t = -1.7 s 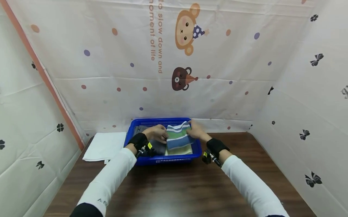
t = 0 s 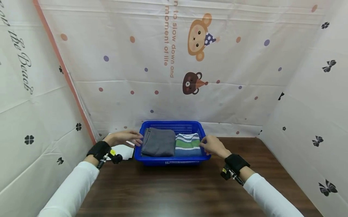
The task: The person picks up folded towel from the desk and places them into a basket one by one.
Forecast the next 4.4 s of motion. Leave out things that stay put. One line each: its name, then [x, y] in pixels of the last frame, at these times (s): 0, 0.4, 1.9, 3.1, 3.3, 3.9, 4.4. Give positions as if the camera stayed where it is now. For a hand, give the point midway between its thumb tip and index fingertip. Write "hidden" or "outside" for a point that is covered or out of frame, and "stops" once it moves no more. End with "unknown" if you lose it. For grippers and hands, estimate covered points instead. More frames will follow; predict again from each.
white folded towel: [122, 151] [120, 146] [144, 191] [174, 193] [173, 193] [177, 194] [178, 194]
left hand: [141, 138] [106, 137] [137, 200] [159, 190] [154, 187] [160, 195] [160, 195]
right hand: [202, 146] [207, 141] [212, 148] [210, 160] [205, 181] [194, 196] [193, 194]

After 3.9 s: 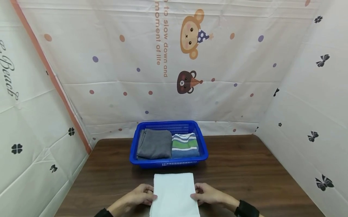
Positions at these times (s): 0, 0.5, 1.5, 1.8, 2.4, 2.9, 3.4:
white folded towel: [174, 197] [175, 196] [165, 135] [164, 141] stops
left hand: [157, 199] [157, 199] [150, 134] [148, 141] [136, 135] [147, 125] unknown
right hand: [192, 198] [190, 196] [179, 134] [177, 141] [188, 133] [189, 122] unknown

